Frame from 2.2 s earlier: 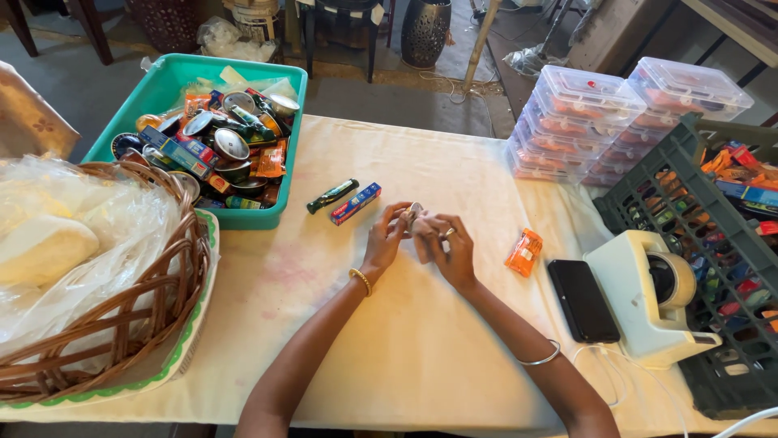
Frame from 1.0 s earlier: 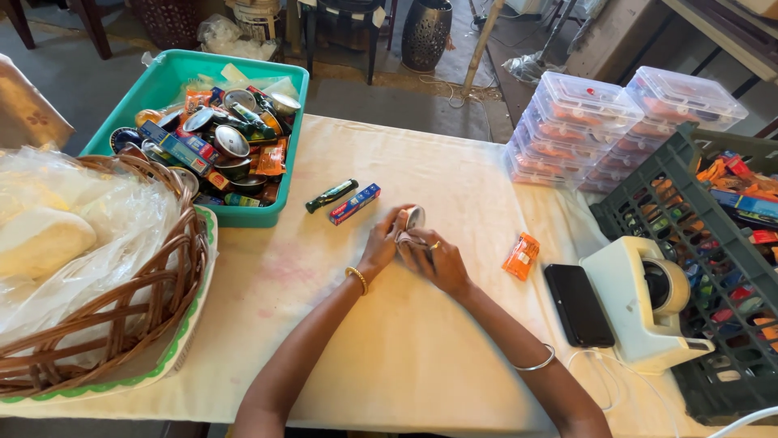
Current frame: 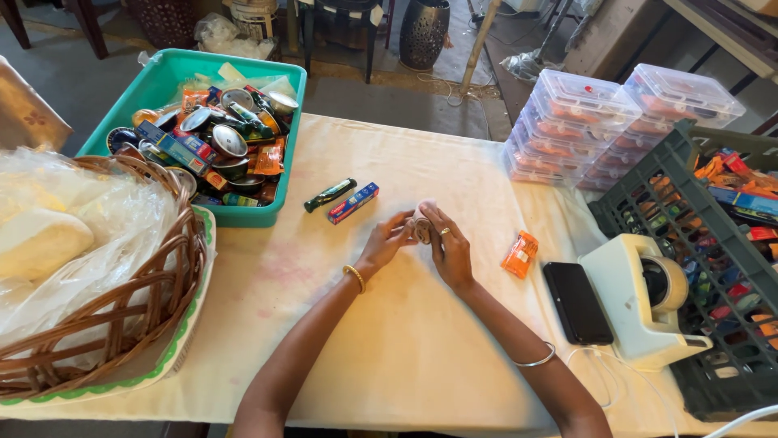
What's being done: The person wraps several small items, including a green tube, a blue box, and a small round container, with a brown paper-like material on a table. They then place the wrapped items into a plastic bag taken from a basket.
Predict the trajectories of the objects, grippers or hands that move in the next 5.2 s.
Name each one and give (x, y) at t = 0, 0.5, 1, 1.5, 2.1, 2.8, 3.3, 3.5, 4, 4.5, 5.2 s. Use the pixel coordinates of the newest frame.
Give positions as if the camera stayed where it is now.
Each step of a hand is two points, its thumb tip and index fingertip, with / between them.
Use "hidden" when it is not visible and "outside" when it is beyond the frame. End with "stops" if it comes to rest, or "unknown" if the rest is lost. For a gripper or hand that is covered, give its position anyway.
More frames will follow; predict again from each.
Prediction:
small round orange container with foil lid: (417, 227) (417, 233) (414, 232) (418, 233) (419, 235) (419, 224) (418, 222) (418, 222) (417, 220) (420, 232) (399, 222)
brown cloth: (423, 225) (431, 228) (428, 228) (430, 228) (431, 230) (425, 235) (417, 248) (432, 233) (405, 238) (426, 228) (424, 218)
left hand: (413, 225)/(419, 215) (419, 238)/(424, 221) (415, 241)/(426, 216) (418, 245)/(426, 220) (416, 223)/(420, 237) (414, 219)/(418, 223) (420, 245)/(426, 227) (427, 253)/(431, 224) (414, 241)/(417, 222) (427, 245)/(420, 216) (419, 232)/(396, 212)
right hand: (432, 229)/(426, 206) (439, 228)/(436, 214) (434, 230)/(434, 215) (439, 223)/(441, 212) (435, 228)/(438, 213) (432, 231)/(434, 222) (428, 237)/(423, 217) (447, 224)/(432, 209) (405, 250)/(404, 219) (441, 217)/(422, 207) (427, 232)/(428, 212)

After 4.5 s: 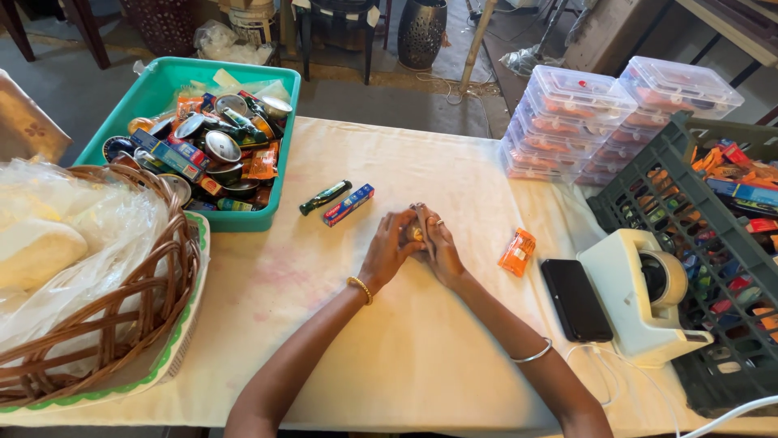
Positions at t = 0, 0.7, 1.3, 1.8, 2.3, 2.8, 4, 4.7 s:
small round orange container with foil lid: (415, 231) (395, 222) (420, 225) (405, 227) (421, 224) (415, 224) (414, 226) (420, 228)
brown cloth: (422, 227) (418, 217) (425, 213) (410, 217) (426, 241) (418, 224) (428, 213) (430, 225)
left hand: (423, 245)/(414, 215) (415, 232)/(391, 212) (414, 238)/(416, 217) (407, 239)/(401, 217) (416, 237)/(415, 216) (406, 242)/(408, 224) (408, 243)/(414, 212) (419, 245)/(422, 208)
right hand: (436, 216)/(417, 206) (422, 231)/(422, 211) (422, 229)/(429, 198) (402, 245)/(402, 210) (423, 227)/(422, 204) (406, 243)/(411, 205) (408, 237)/(423, 201) (431, 219)/(429, 200)

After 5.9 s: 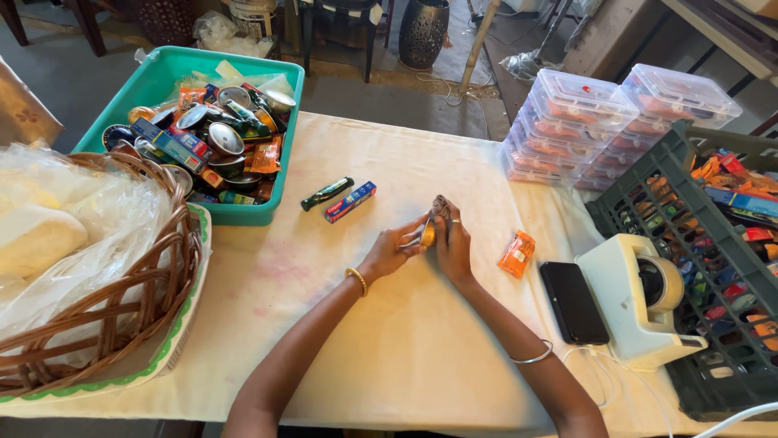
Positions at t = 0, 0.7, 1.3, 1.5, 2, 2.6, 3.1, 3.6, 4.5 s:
small round orange container with foil lid: (427, 231) (421, 222) (422, 225) (423, 228) (415, 220) (416, 220) (424, 230) (415, 220) (404, 221)
brown cloth: (440, 217) (427, 222) (426, 222) (430, 226) (432, 229) (431, 228) (437, 224) (425, 237) (415, 220)
left hand: (424, 250)/(429, 214) (416, 235)/(420, 216) (416, 233)/(421, 216) (413, 235)/(425, 217) (400, 215)/(400, 201) (423, 235)/(419, 205) (426, 244)/(426, 216) (421, 233)/(412, 204) (409, 234)/(406, 201)
right hand: (438, 217)/(441, 200) (428, 223)/(427, 200) (428, 222)/(431, 197) (435, 216)/(426, 205) (435, 215)/(426, 212) (438, 215)/(427, 207) (441, 211)/(449, 195) (434, 221)/(432, 210) (419, 225)/(420, 203)

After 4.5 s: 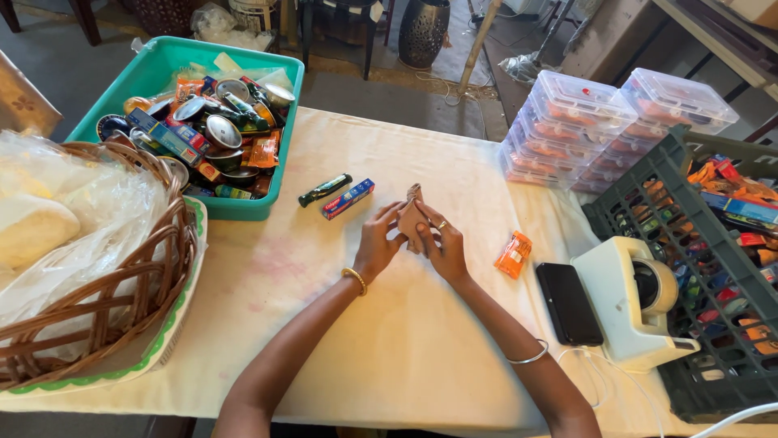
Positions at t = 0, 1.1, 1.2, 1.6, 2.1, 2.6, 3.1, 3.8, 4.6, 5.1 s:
small round orange container with foil lid: (402, 220) (391, 222) (393, 224) (404, 231) (400, 231) (397, 228) (393, 225) (412, 230) (401, 221) (353, 211)
brown cloth: (413, 220) (404, 217) (394, 225) (418, 217) (415, 214) (407, 219) (407, 218) (420, 218) (417, 214) (432, 220)
left hand: (407, 233)/(404, 201) (392, 218)/(398, 208) (391, 214)/(399, 209) (410, 232)/(410, 211) (407, 229)/(414, 223) (405, 220)/(407, 239) (403, 225)/(406, 218) (419, 243)/(413, 216) (408, 232)/(411, 203) (428, 230)/(435, 218)
right hand: (418, 225)/(419, 202) (413, 234)/(407, 208) (409, 237)/(399, 215) (428, 221)/(424, 201) (425, 223)/(423, 200) (421, 230)/(416, 205) (417, 232)/(414, 209) (430, 219)/(424, 202) (418, 221)/(417, 221) (435, 221)/(426, 221)

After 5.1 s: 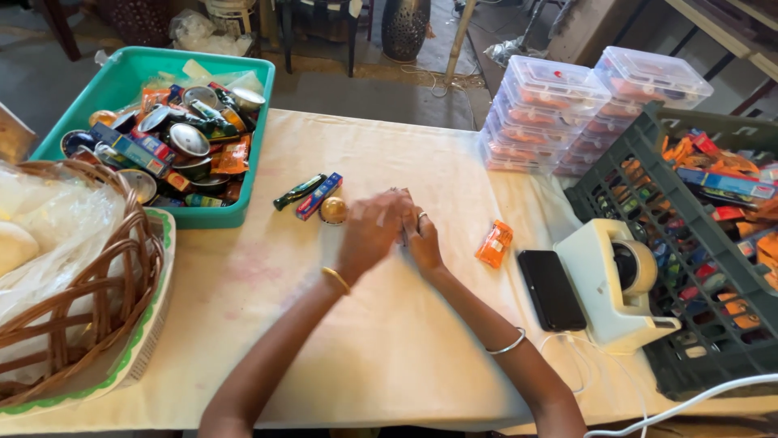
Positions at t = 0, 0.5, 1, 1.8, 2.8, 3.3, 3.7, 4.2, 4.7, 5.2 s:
brown cloth: (406, 213) (399, 214) (416, 212) (385, 200) (364, 215) (362, 217) (380, 203) (379, 204) (372, 202) (387, 209)
orange packet: (494, 243) (502, 240) (413, 195) (380, 226) (377, 212) (375, 210) (377, 232) (375, 230) (370, 230) (371, 221)
left hand: (398, 223)/(403, 211) (501, 270)/(499, 233) (414, 208)/(413, 191) (368, 202)/(388, 208) (348, 196)/(384, 198) (345, 195)/(382, 196) (375, 212)/(390, 212) (369, 209)/(385, 207) (380, 226)/(381, 202) (386, 227)/(369, 202)
right hand: (408, 214)/(401, 215) (408, 208)/(400, 206) (417, 202)/(414, 192) (394, 213)/(394, 187) (367, 236)/(363, 206) (369, 233)/(361, 204) (392, 213)/(390, 192) (386, 214)/(385, 190) (382, 214)/(378, 188) (387, 209)/(390, 201)

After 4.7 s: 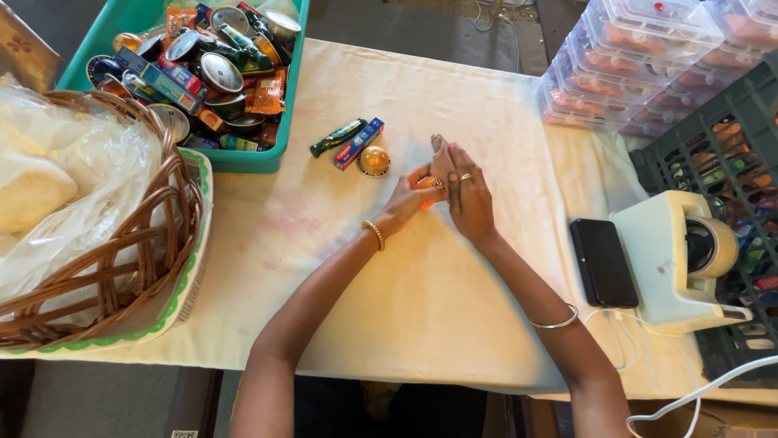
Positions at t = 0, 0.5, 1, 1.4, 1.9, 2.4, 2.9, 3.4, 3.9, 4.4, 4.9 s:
brown cloth: (440, 161) (454, 169) (426, 166) (419, 168) (408, 177) (441, 155) (427, 159) (426, 155) (411, 171) (448, 182) (453, 179)
orange packet: (429, 190) (432, 180) (419, 159) (434, 157) (419, 158) (439, 189) (425, 188) (424, 185) (419, 158) (440, 205) (441, 195)
left hand: (442, 186)/(442, 160) (450, 189)/(431, 159) (426, 169)/(417, 151) (417, 161)/(422, 150) (389, 144)/(425, 148) (417, 152)/(450, 162) (414, 151)/(438, 156) (405, 147)/(425, 147) (405, 154)/(427, 154) (467, 217)/(455, 193) (458, 219)/(442, 168)
right hand: (450, 175)/(449, 145) (455, 169)/(458, 160) (447, 181)/(447, 162) (440, 182)/(440, 152) (427, 198)/(412, 169) (455, 179)/(447, 149) (435, 182)/(426, 155) (433, 184)/(427, 155) (418, 199)/(407, 171) (456, 177)/(452, 162) (457, 171)/(453, 162)

